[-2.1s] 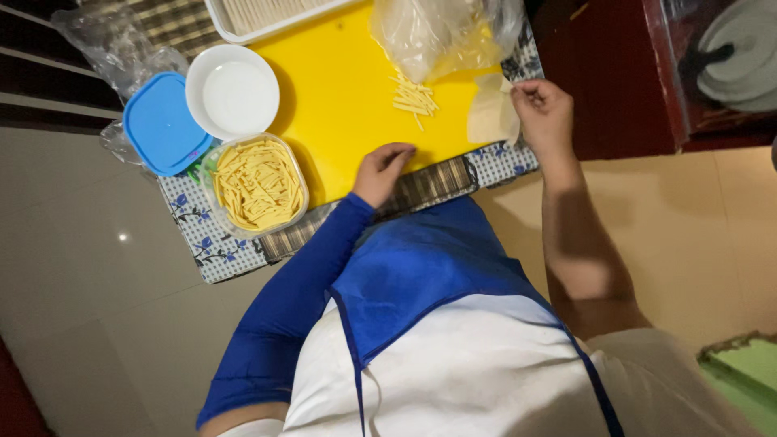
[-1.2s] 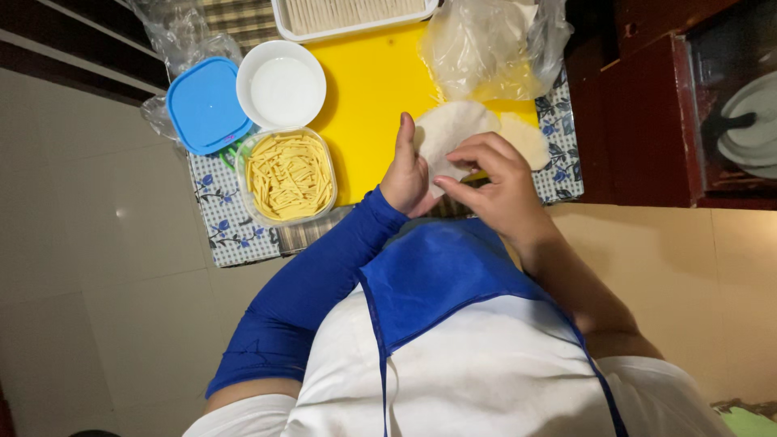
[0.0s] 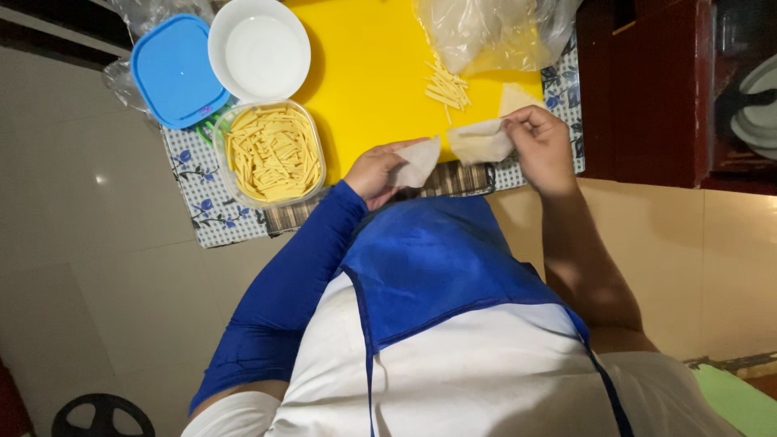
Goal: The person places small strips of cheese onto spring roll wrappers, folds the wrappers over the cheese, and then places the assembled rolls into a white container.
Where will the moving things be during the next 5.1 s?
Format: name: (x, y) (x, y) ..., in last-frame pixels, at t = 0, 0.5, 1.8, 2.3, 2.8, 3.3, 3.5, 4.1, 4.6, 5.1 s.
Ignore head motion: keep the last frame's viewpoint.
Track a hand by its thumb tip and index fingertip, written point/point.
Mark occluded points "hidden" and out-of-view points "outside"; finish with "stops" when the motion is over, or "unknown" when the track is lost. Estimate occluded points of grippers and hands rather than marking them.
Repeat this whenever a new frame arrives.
fan-shaped spring roll wrapper: (416, 161) (391, 133) (396, 122) (396, 122) (396, 122) (392, 125) stops
fan-shaped spring roll wrapper: (481, 142) (509, 122) (485, 132) stops
thin cheese strip: hidden hidden (462, 85) (464, 74) (395, 152) (398, 154) (395, 155) hidden hidden hidden
left hand: (405, 158)/(423, 144) (374, 133)/(391, 126) (372, 152)/(368, 146) (369, 155)/(367, 149) (368, 160)/(368, 152) (390, 164)/(387, 154) (389, 163)/(386, 158) stops
right hand: (509, 123)/(506, 125) (537, 115)/(543, 109) (463, 92)/(470, 80) (471, 80)/(476, 76) (407, 151)/(410, 146) (413, 157)/(410, 146) (404, 166)/(402, 153) (398, 162)/(398, 150) (398, 158)/(401, 155) (399, 155)/(405, 152)

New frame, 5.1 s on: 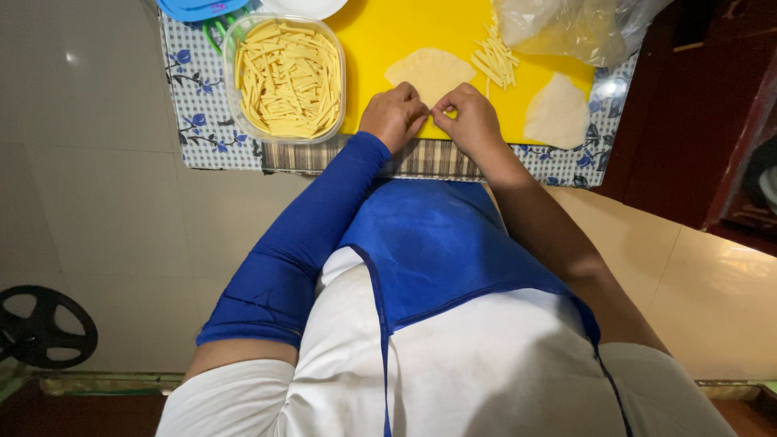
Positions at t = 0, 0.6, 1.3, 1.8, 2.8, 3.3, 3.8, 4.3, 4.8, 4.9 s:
fan-shaped spring roll wrapper: (430, 75) (429, 74) (431, 74) (431, 76) (427, 72) (430, 64) (407, 74) (421, 82) stops
left hand: (422, 118)/(422, 115) (426, 115)/(423, 112) (422, 141)/(429, 108) (433, 149)/(428, 105) (437, 130)/(426, 73) (440, 124)/(423, 64) (410, 137)/(411, 96) (424, 145)/(422, 93) (435, 136)/(432, 73) (438, 132)/(434, 68)
right hand: (434, 112)/(441, 110) (434, 118)/(436, 111) (436, 117)/(435, 110) (444, 130)/(440, 107) (431, 125)/(437, 83) (430, 98)/(430, 82) (413, 108)/(415, 99) (463, 107)/(470, 93) (481, 106)/(485, 94) (476, 103)/(481, 89)

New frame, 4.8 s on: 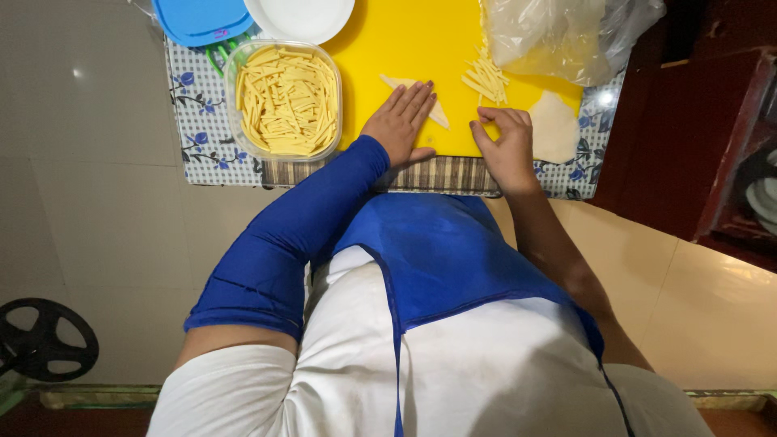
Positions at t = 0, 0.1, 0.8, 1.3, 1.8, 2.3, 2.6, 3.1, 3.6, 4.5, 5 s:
fan-shaped spring roll wrapper: (416, 98) (417, 96) (405, 86) (398, 86) (406, 101) (409, 102) (401, 86) (403, 87) (407, 89) (416, 90) (423, 74)
left hand: (433, 152)/(430, 93) (435, 149)/(431, 89) (431, 141)/(427, 76) (408, 140)/(406, 99) (410, 137)/(404, 98) (411, 136)/(406, 96) (412, 137)/(409, 96) (414, 137)/(411, 98) (415, 136)/(411, 98) (426, 143)/(423, 90) (445, 124)/(439, 60)
right hand: (476, 125)/(480, 114) (472, 122)/(476, 109) (425, 107)/(429, 100) (421, 101)/(424, 96) (337, 39)/(330, 1) (327, 28)/(321, 4) (408, 75)/(397, 53) (431, 134)/(424, 101) (413, 131)/(417, 82) (443, 157)/(454, 114) (465, 157)/(480, 122)

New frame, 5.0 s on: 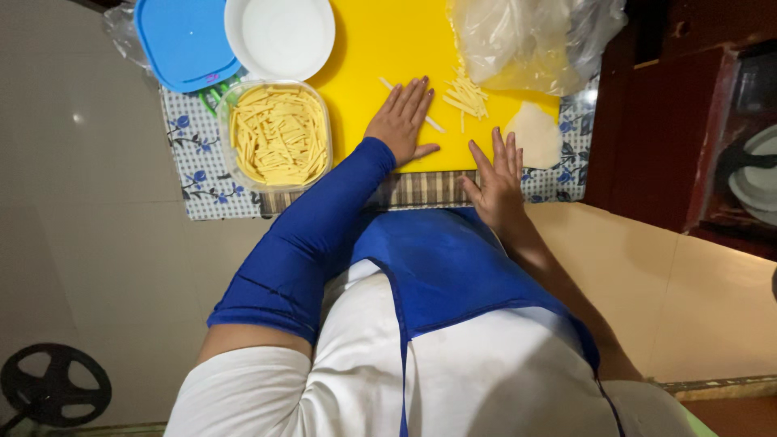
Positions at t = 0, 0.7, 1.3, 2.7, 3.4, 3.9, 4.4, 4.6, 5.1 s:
fan-shaped spring roll wrapper: (413, 106) (410, 87) outside outside hidden hidden hidden hidden hidden
fan-shaped spring roll wrapper: (535, 135) (535, 135) (535, 135) (535, 135) (535, 135) (543, 138) (498, 148) (491, 157) (534, 134)
fan-shaped spring roll wrapper: hidden hidden hidden hidden hidden hidden (496, 147) (475, 146) (436, 106)
left hand: (438, 148)/(427, 90) (411, 118)/(380, 59) (407, 100)/(381, 49) (405, 91)/(384, 46) (429, 117)/(413, 77) (439, 123)/(435, 98) (502, 162)/(508, 147) (471, 141)/(475, 148) (422, 135)/(437, 118)
right hand: (460, 179)/(471, 144) (426, 109)/(431, 88) (419, 33)/(420, 17) outside (577, 136)/(586, 127) (563, 144)/(568, 142) (521, 151)/(515, 143) (521, 149)/(518, 143) (537, 140)/(558, 120)

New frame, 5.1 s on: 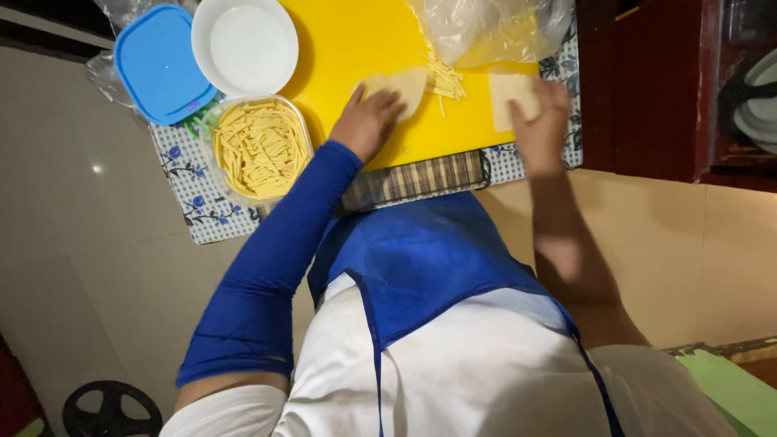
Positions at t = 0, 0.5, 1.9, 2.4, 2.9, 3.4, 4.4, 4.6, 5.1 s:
fan-shaped spring roll wrapper: (398, 92) (385, 121) (381, 132) stops
thin cheese strip: hidden (447, 89) (388, 157) hidden hidden hidden hidden hidden hidden
left hand: (390, 125)/(402, 104) (383, 157)/(388, 141) (378, 161)/(375, 158) (378, 161)/(372, 156) (379, 161)/(374, 151) (378, 160)/(373, 160) (380, 162)/(376, 158) (381, 158)/(377, 157) (382, 182)/(381, 153)
right hand: (511, 107)/(528, 83) (446, 96)/(456, 87) (393, 165)/(394, 152) stops

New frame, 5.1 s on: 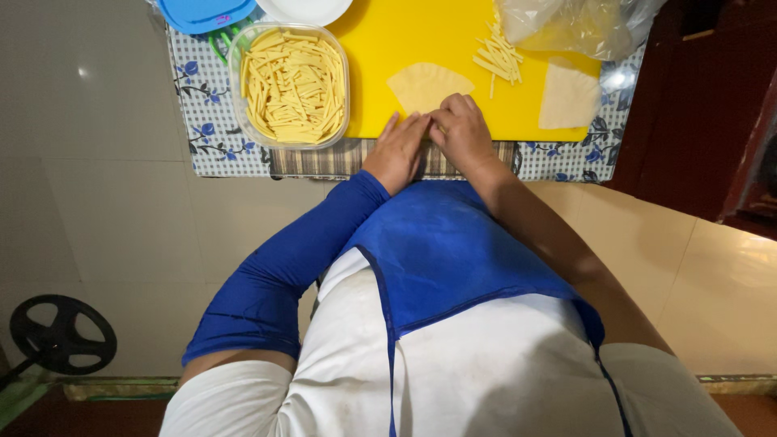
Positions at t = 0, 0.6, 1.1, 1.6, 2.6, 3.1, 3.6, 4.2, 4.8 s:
fan-shaped spring roll wrapper: (430, 87) (433, 89) (431, 79) (424, 78) (416, 79) (413, 80) (419, 88) (410, 74) (420, 72)
left hand: (419, 148)/(426, 116) (433, 161)/(433, 117) (448, 151)/(434, 89) (451, 128)/(435, 63) (419, 126)/(415, 81) (420, 123)/(414, 76) (417, 120)/(408, 81) (416, 122)/(412, 84) (432, 119)/(429, 66)
right hand: (432, 127)/(433, 118) (449, 120)/(451, 108) (472, 111)/(474, 99) (448, 96)/(450, 84) (437, 76)/(442, 67) (352, 2)/outside (355, 17)/outside (419, 129)/(415, 76) (462, 144)/(471, 107)

